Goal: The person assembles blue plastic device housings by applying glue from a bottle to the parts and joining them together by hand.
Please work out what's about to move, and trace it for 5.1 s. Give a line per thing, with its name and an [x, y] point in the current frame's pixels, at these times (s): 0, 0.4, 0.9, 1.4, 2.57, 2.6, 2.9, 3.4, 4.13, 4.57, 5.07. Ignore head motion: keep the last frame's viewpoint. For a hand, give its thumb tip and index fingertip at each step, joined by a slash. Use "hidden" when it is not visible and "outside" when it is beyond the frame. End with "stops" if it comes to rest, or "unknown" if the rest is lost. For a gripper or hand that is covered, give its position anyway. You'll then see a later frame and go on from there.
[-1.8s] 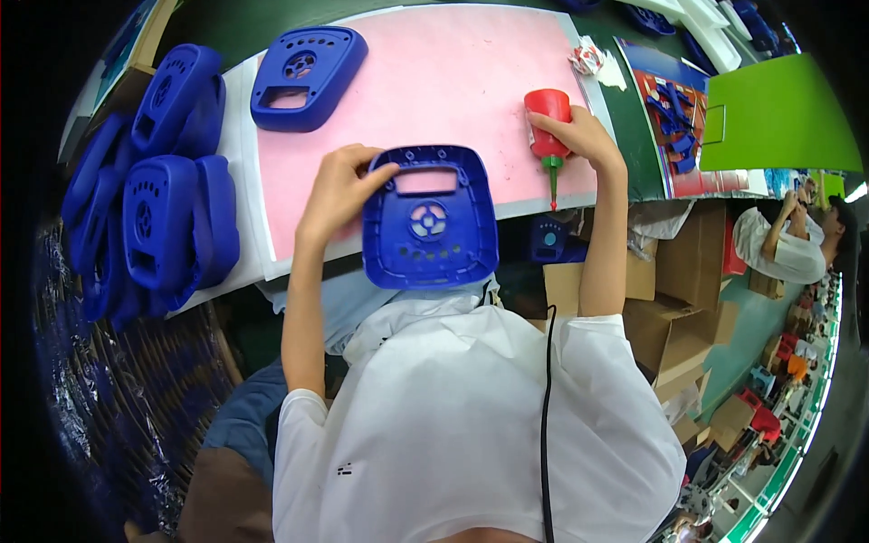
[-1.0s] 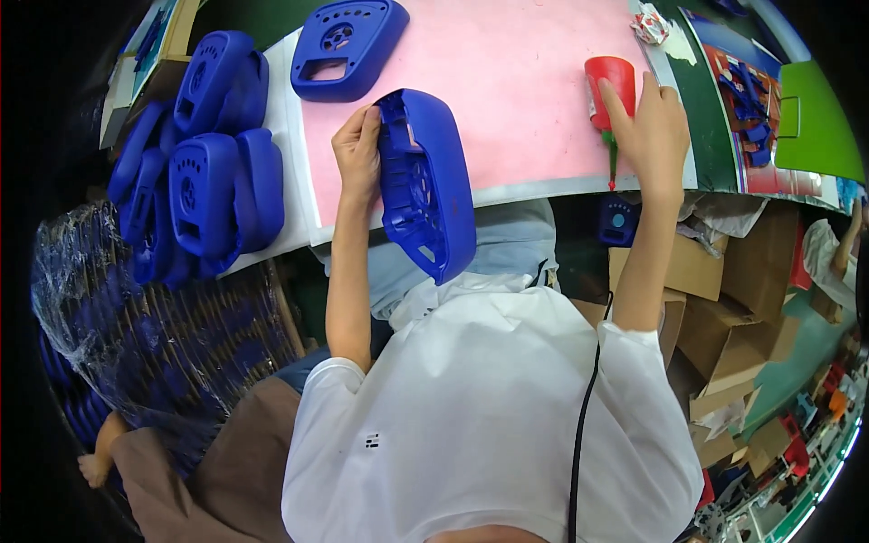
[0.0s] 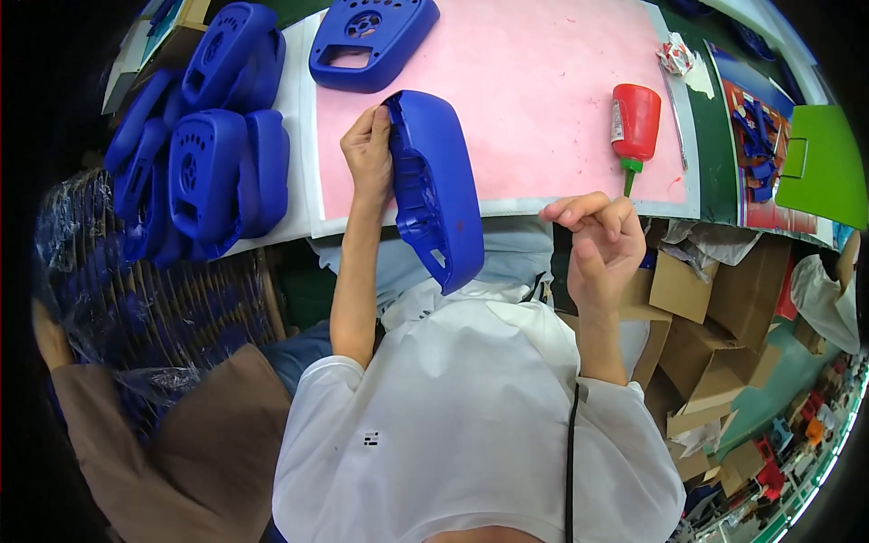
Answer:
blue plastic housing shell: [434, 190] [438, 189] [432, 191] [430, 189] [433, 215] [431, 217] [431, 213] [418, 192] outside hidden hidden
left hand: [386, 111]/[399, 106] [385, 111]/[398, 107] [382, 112]/[398, 106] [379, 109]/[396, 107] [351, 128]/[374, 123] [352, 129]/[374, 124] [357, 130]/[375, 128] [312, 144]/[334, 153] [277, 157]/[319, 115] [467, 158]/[487, 172] [435, 240]/[435, 226]
right hand: [560, 251]/[603, 237] [462, 276]/[525, 261] [543, 286]/[604, 269] [535, 208]/[547, 179] [467, 278]/[467, 182] [466, 278]/[467, 182] [496, 291]/[501, 186] [530, 189]/[551, 145] outside unknown

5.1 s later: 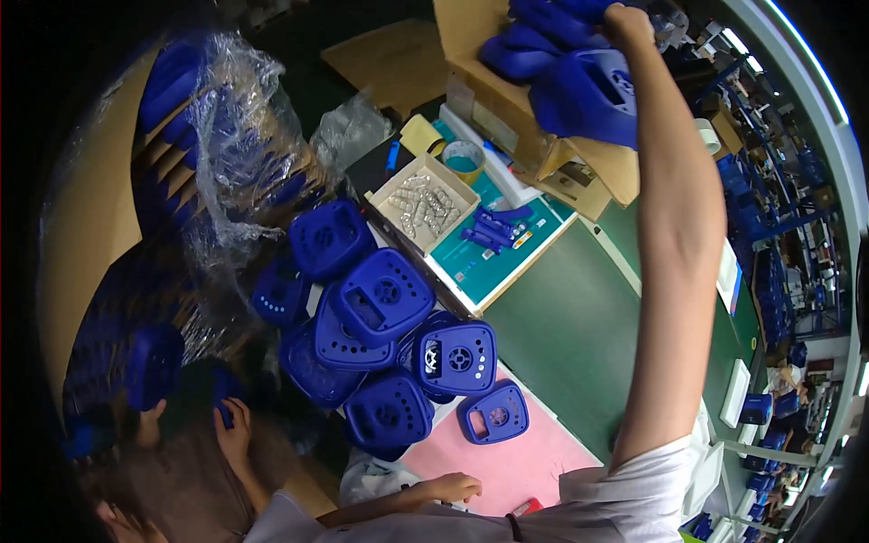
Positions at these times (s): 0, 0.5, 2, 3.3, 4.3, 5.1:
blue plastic housing shell: [493, 413] [493, 413] [479, 479] stops
left hand: [428, 486]/[431, 480] [470, 477]/[466, 481] [475, 456]/[475, 445] [472, 463]/[475, 456] stops

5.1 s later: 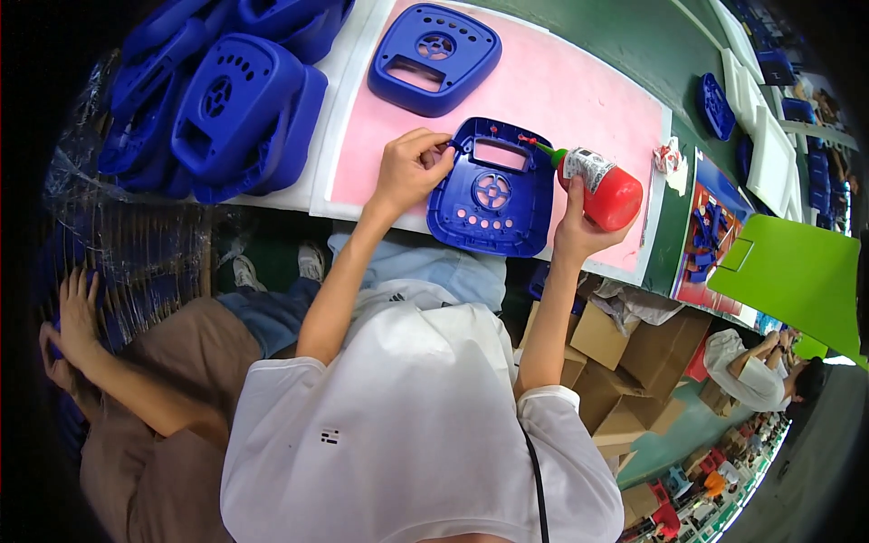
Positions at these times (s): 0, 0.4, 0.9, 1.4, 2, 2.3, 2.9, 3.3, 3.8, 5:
red glue bottle with green nozzle: [599, 187] [628, 178] [641, 197] stops
blue plastic housing shell: [492, 187] [531, 199] [534, 196] [535, 184] [496, 188] [483, 189] [476, 181] [485, 183] [540, 152] outside
blue plastic housing shell: hidden hidden hidden hidden hidden hidden [438, 28] [438, 28] [438, 28] [542, 144]
small blue plastic handle piece: hidden hidden hidden hidden [689, 196] [539, 129] [490, 126] [488, 129] [591, 137] hidden
left hand: [451, 150]/[451, 137] [444, 147]/[443, 137] [433, 147]/[433, 136] [437, 152]/[437, 141] [451, 151]/[448, 140] [453, 152]/[451, 140] [452, 153]/[453, 141] [452, 152]/[451, 142] [420, 129]/[439, 134] [434, 141]/[439, 110]
right hand: [573, 176]/[620, 178] [651, 179]/[623, 163] [685, 188]/[667, 203] [700, 204]/[700, 211] [702, 203]/[681, 179] [549, 148]/[533, 122] [502, 139]/[502, 113] [503, 142]/[500, 115] [582, 147]/[592, 133] [531, 187]/[526, 184]

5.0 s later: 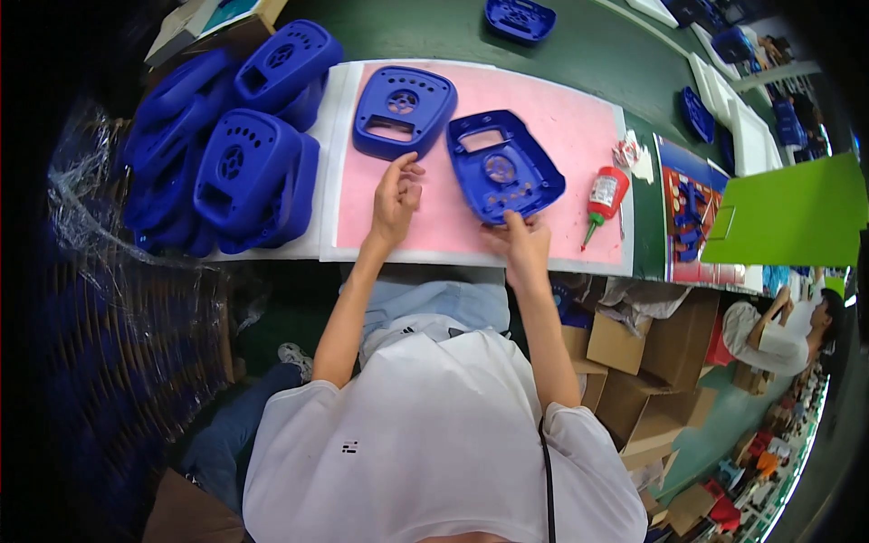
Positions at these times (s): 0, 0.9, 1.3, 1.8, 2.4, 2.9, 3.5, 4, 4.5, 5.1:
red glue bottle with green nozzle: [607, 193] [597, 166] [532, 158] [524, 159] [545, 166] [543, 168] [585, 166] [618, 202] stops
blue plastic housing shell: [504, 166] [463, 209] [460, 207] [458, 206] [460, 207] [458, 207] [469, 209] stops
small blue plastic handle piece: hidden hidden hidden hidden hidden hidden hidden hidden [684, 193] [604, 160]
left hand: [416, 183]/[416, 157] [418, 194]/[423, 164] [422, 194]/[427, 163] [423, 194]/[427, 162] [421, 194]/[426, 162] [420, 195]/[425, 163] [414, 194]/[420, 161] [407, 192]/[413, 161] [403, 202]/[410, 169] [411, 197]/[415, 165]
right hand: [506, 207]/[503, 206] [608, 165]/[594, 156] [530, 161]/[539, 150] [520, 163]/[533, 151] [539, 166]/[553, 156] [535, 168]/[553, 159] [611, 164]/[583, 157] [633, 176]/[637, 202] [685, 199]/[691, 195] [599, 177]/[607, 153]

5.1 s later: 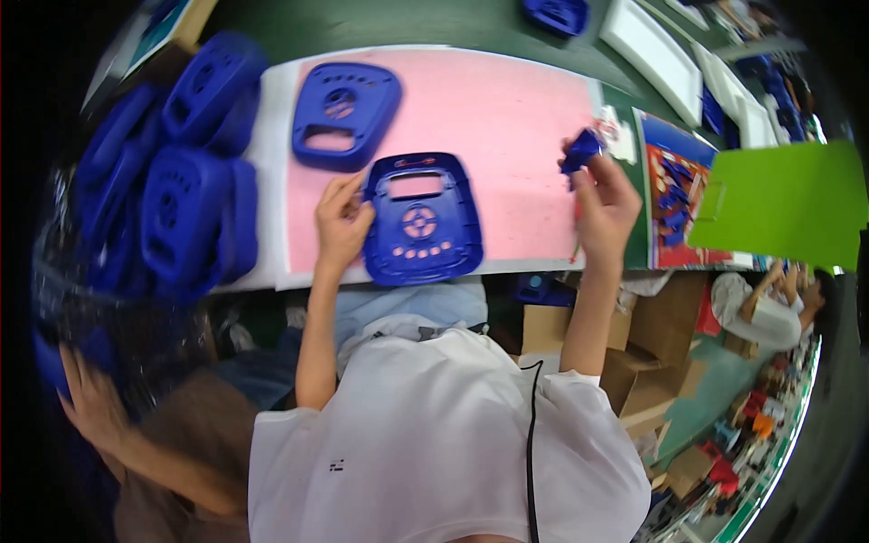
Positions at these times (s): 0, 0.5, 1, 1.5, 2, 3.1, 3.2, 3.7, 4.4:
red glue bottle with green nozzle: [598, 198] [598, 198] [598, 198] [598, 198] [598, 198] [598, 198] [599, 196] [554, 166] [482, 169]
blue plastic housing shell: [421, 219] [409, 227] [410, 228] [467, 192] [524, 2] stops
blue plastic housing shell: hidden [351, 90] [351, 90] [351, 90] [351, 90] [396, 224] [408, 220] [416, 227] [417, 228]
small blue plastic handle piece: [581, 152] [403, 165] [405, 168] [508, 153] hidden hidden hidden hidden hidden
left hand: [365, 206]/[366, 170] [377, 204]/[376, 168] [378, 204]/[380, 170] [363, 192]/[373, 177] [363, 193]/[376, 189] [355, 225]/[355, 184] [354, 205]/[358, 175] [369, 205]/[370, 179] [371, 203]/[373, 178]
right hand: [575, 172]/[584, 144] [430, 174]/[410, 156] [432, 182]/[416, 159] [504, 161]/[515, 129] [457, 45]/[456, 36] [533, 164]/[553, 171] [588, 182]/[620, 206] [554, 169]/[551, 146] [474, 169]/[496, 152]

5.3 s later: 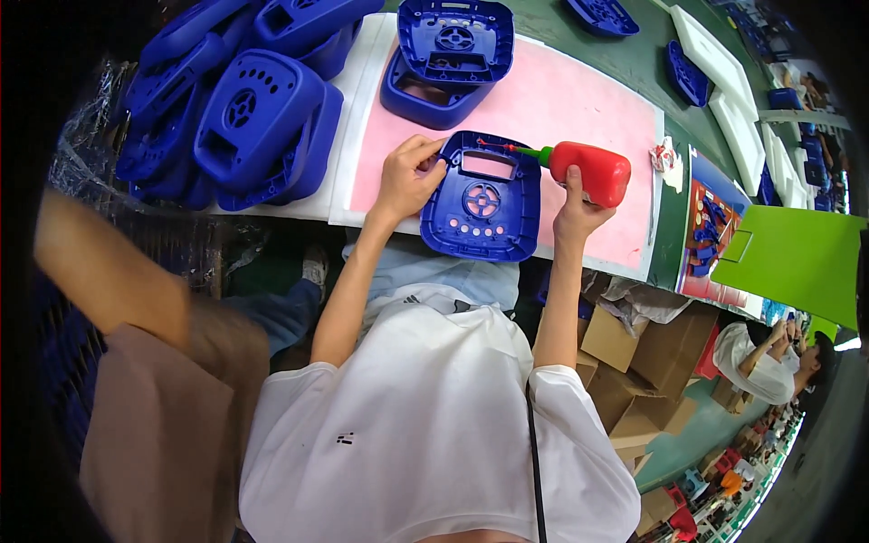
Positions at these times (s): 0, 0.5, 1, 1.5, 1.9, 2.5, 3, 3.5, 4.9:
red glue bottle with green nozzle: [588, 171] [578, 172] [607, 171] [619, 191] [627, 199] stops
blue plastic housing shell: [481, 197] [480, 197] [483, 196] [476, 197] [470, 203] [481, 197] [481, 198] [478, 200] outside
small blue plastic handle piece: hidden hidden hidden hidden [695, 201] [695, 199] [510, 126] [471, 142] hidden
left hand: [442, 161]/[448, 139] [442, 162]/[447, 141] [442, 163]/[450, 140] [430, 160]/[437, 139] [421, 167]/[428, 146] [437, 166]/[444, 142] [446, 165]/[450, 143] [445, 165]/[450, 144] [410, 143]/[430, 143]
right hand: [570, 165]/[590, 159] [553, 167]/[577, 160] [628, 172]/[597, 160] [618, 182]/[632, 186] [710, 209]/[706, 215] [702, 187]/[696, 183] [517, 144]/[518, 121] [488, 155]/[484, 127] [521, 43]/[527, 40]

